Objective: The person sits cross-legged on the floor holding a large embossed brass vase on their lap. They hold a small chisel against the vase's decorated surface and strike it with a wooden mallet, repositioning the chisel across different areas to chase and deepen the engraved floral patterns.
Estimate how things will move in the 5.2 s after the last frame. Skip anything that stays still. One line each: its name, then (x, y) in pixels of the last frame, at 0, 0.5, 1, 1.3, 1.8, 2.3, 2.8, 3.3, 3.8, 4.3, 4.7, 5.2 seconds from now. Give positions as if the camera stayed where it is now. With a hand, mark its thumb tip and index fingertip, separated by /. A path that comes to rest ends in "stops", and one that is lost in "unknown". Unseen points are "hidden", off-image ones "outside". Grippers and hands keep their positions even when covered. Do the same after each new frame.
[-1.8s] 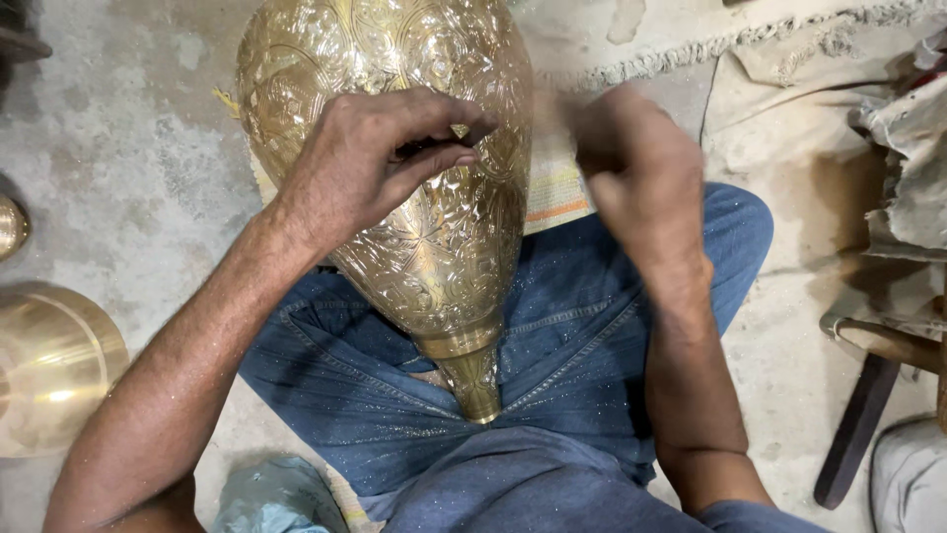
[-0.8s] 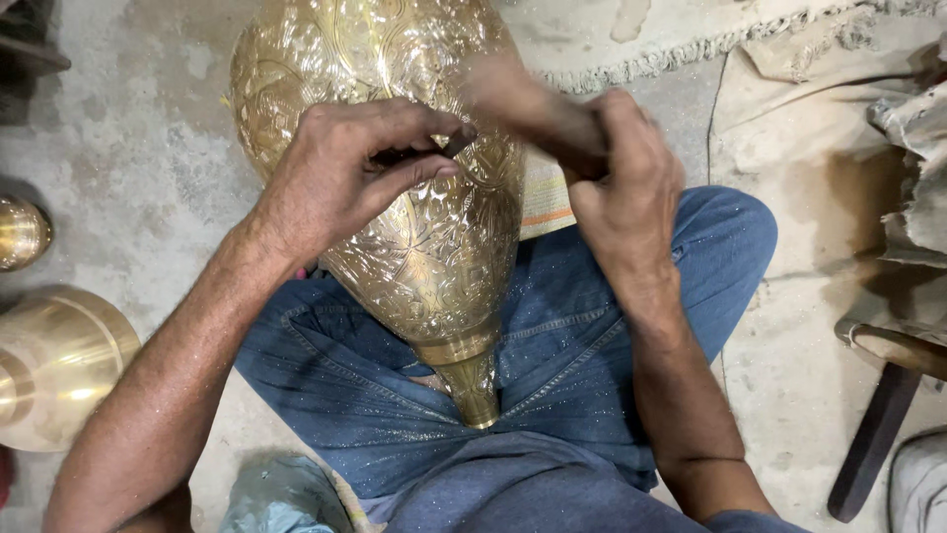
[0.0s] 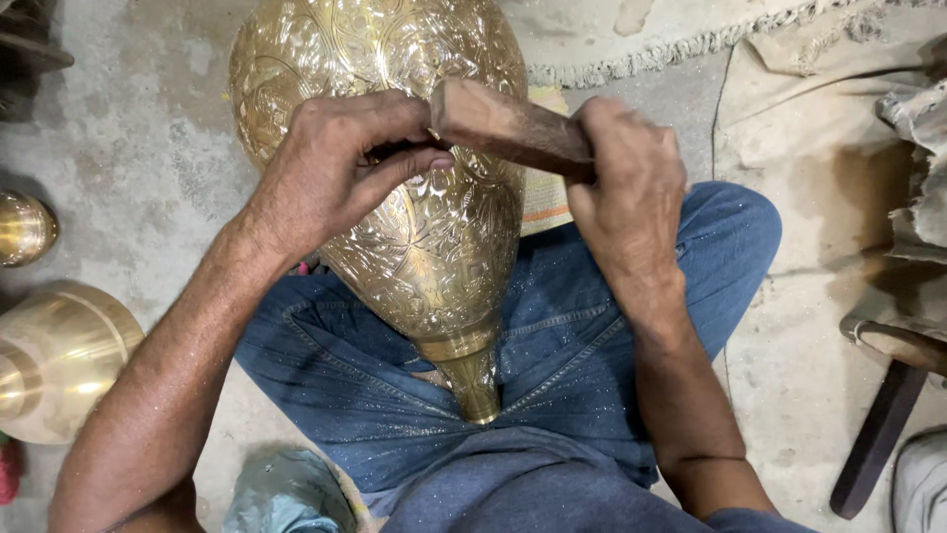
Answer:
small metal chisel: (441, 141) (454, 134) (453, 136) (439, 141) (447, 139) (462, 132) (465, 135) (465, 134) (464, 132) (459, 133) (462, 124) (456, 135)
wooden mallet stick: (530, 133) (553, 122) (607, 83) (531, 135) (542, 131) (522, 125) (573, 113) (611, 91) (612, 89) (545, 125) (582, 110) (546, 124)
left hand: (442, 169)/(437, 138) (442, 168)/(452, 130) (440, 165)/(445, 129) (440, 167)/(442, 134) (440, 168)/(443, 134) (453, 169)/(457, 125) (454, 167)/(461, 125) (450, 163)/(459, 122) (449, 161)/(455, 122) (449, 157)/(451, 110) (447, 156)/(452, 115) (450, 158)/(450, 118)
right hand: (585, 133)/(582, 133) (602, 139)/(603, 119) (563, 149)/(588, 133) (587, 144)/(589, 138) (597, 137)/(597, 132) (568, 150)/(571, 131) (605, 138)/(616, 119) (578, 141)/(610, 124) (579, 154)/(603, 118) (588, 159)/(602, 134) (592, 161)/(589, 142) (586, 141)/(600, 131)

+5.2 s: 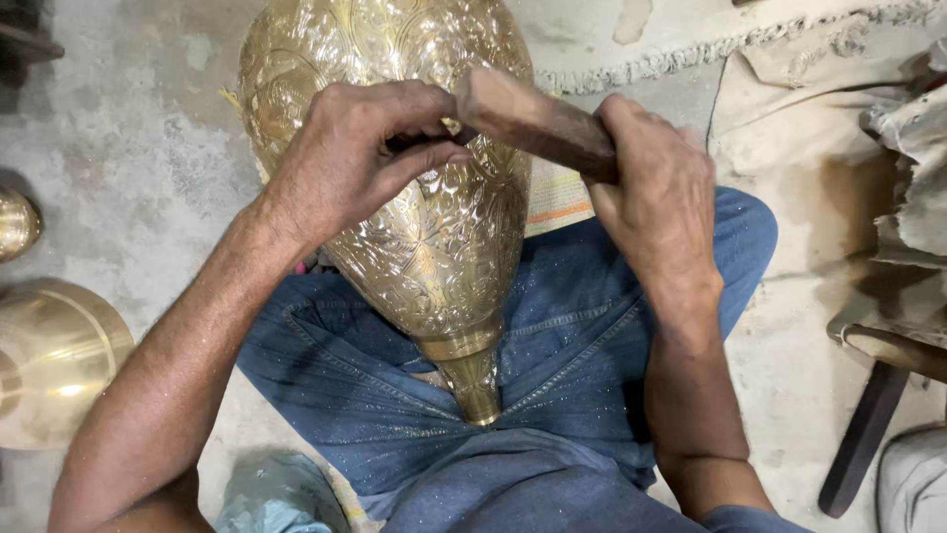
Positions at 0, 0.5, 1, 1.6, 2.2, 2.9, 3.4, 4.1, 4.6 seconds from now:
small metal chisel: (465, 135) (467, 128) (476, 127) stops
wooden mallet stick: (550, 127) (586, 111) (532, 121) (621, 97) (588, 104) (611, 97) (610, 96) (631, 76) (625, 77)
left hand: (458, 157)/(459, 118) (452, 156)/(462, 115) (463, 161)/(470, 114) (457, 158)/(463, 119) (458, 156)/(469, 114) (461, 157)/(468, 114) (456, 159)/(467, 121) (469, 150)/(475, 106) (466, 154)/(472, 108)
right hand: (588, 145)/(604, 135) (596, 163)/(595, 135) (570, 156)/(577, 128) (591, 150)/(606, 141) (600, 144)/(615, 127) (601, 141)/(631, 124) (585, 152)/(622, 139) (593, 107)/(622, 83) (593, 123)/(622, 87)

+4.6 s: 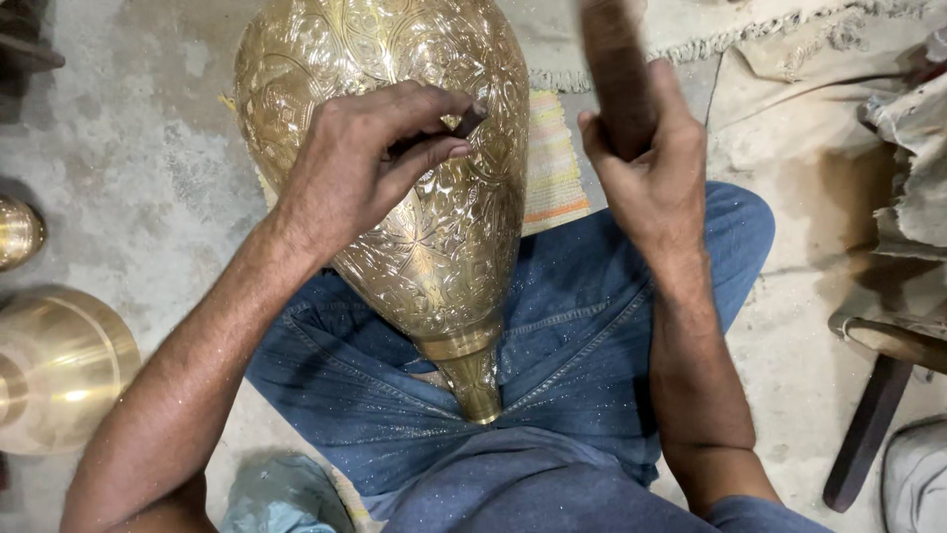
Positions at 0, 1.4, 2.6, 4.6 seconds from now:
small metal chisel: (468, 123) (450, 114) (286, 174) (385, 104)
wooden mallet stick: (618, 74) (551, 118) (564, 45) outside
left hand: (461, 154)/(466, 108) (443, 146)/(442, 110) (295, 154)/(288, 127) (397, 119)/(370, 91)
right hand: (588, 120)/(615, 84) (595, 132)/(602, 120) (493, 38)/(512, 9) outside

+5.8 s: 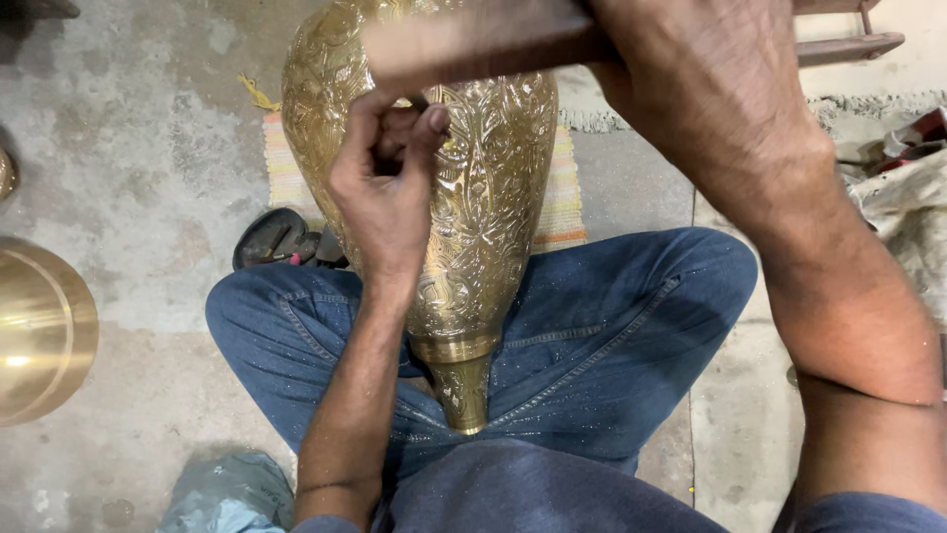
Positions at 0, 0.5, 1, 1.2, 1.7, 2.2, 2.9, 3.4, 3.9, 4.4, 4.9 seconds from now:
wooden mallet stick: (518, 38) (524, 31) (531, 24) (534, 21) (530, 27) (529, 34) (529, 44) (549, 33) (537, 36) (522, 40) hidden

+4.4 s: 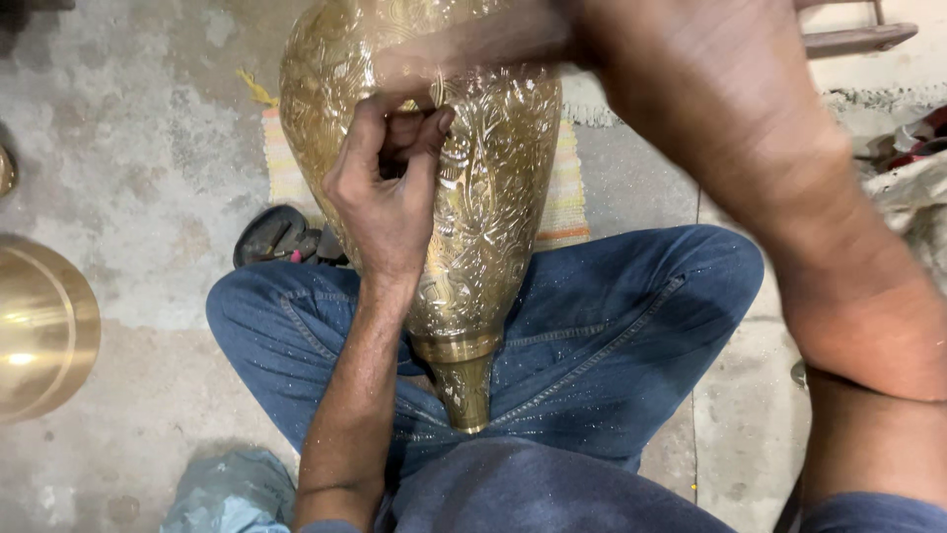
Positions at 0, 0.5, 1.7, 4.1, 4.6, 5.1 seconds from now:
wooden mallet stick: (525, 36) hidden (535, 28) (528, 39) (542, 30) (555, 21)

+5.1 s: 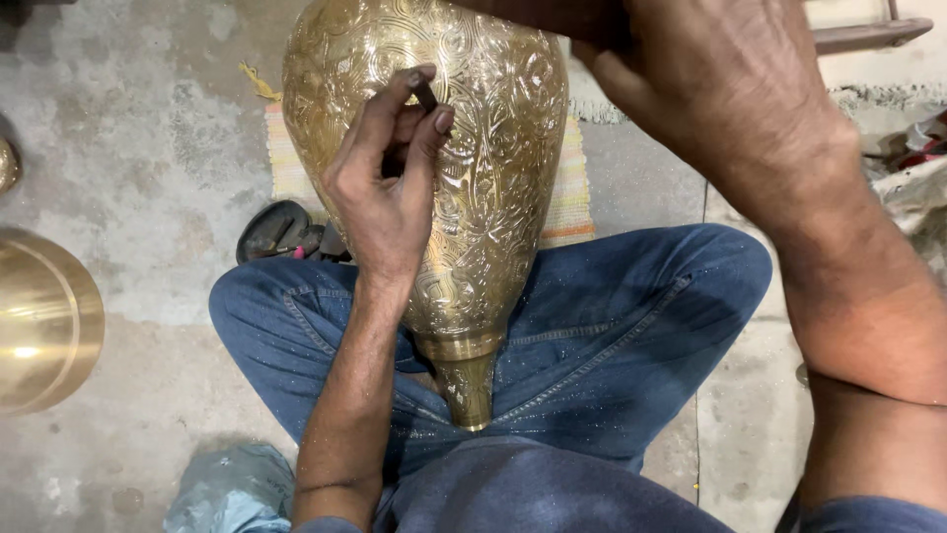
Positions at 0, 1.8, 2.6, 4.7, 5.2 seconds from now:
wooden mallet stick: (562, 15) hidden (540, 24) (516, 21) (569, 10)

